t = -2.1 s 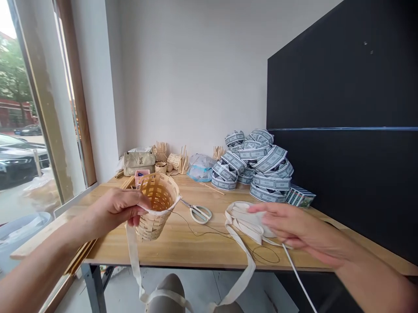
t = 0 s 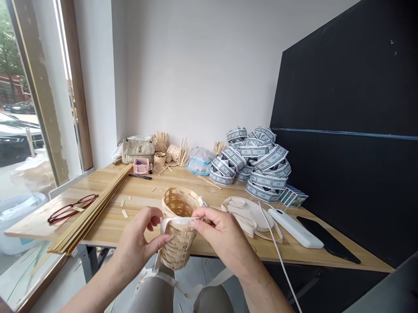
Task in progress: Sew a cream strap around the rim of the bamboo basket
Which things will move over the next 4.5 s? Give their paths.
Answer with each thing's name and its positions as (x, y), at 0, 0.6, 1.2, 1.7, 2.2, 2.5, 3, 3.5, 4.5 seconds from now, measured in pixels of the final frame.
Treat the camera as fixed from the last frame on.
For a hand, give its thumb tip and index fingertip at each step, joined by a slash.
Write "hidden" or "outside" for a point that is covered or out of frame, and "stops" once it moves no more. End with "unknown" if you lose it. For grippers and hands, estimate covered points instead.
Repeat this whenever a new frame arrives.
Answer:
long cream fabric strap: (178, 223) (183, 237) (183, 238) (182, 235) (179, 232) (180, 233) (181, 230) (183, 228) (184, 226)
left hand: (165, 227)/(160, 222) (152, 244)/(167, 251) (167, 236)/(170, 242) (165, 228)/(171, 233) (171, 223)/(172, 225) (174, 222)/(172, 227) (173, 217)/(168, 222) (171, 211)/(170, 224) (175, 206)/(174, 217)
right hand: (193, 219)/(192, 226) (198, 230)/(196, 237) (198, 236)/(197, 245) (195, 234)/(195, 246) (195, 233)/(195, 244) (195, 234)/(195, 244) (198, 232)/(198, 243) (198, 231)/(199, 241) (199, 230)/(200, 240)

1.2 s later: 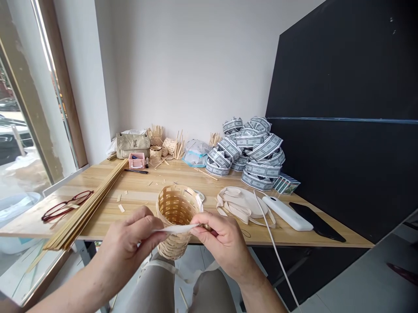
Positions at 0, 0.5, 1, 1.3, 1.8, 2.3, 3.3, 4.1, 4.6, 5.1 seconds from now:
long cream fabric strap: (178, 229) (177, 226) (174, 223) (175, 224) (176, 221) (178, 219) (178, 217) (180, 219) stops
left hand: (162, 227)/(165, 233) (160, 220)/(166, 224) (165, 215)/(167, 217) (168, 213)/(166, 218) (166, 208)/(163, 214) (164, 203)/(164, 216) (169, 198)/(169, 209) (173, 211)/(167, 214) (170, 209)/(171, 216) (170, 208)/(179, 221)

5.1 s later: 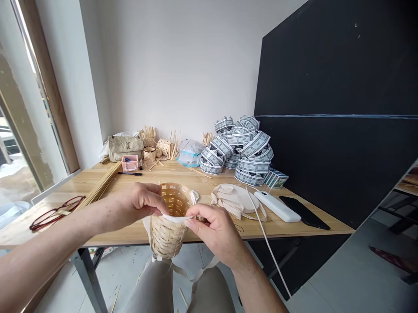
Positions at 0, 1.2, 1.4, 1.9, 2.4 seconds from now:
long cream fabric strap: (175, 220) (179, 222) (179, 223) (180, 220) (183, 224)
left hand: (162, 208)/(171, 221) (160, 223)/(181, 225) (172, 223)/(174, 230) (168, 219)/(178, 223) (177, 224)/(182, 226)
right hand: (187, 219)/(188, 226) (187, 221)/(188, 229) (185, 222)/(185, 232) (187, 221)/(180, 219) (188, 224)/(181, 222)

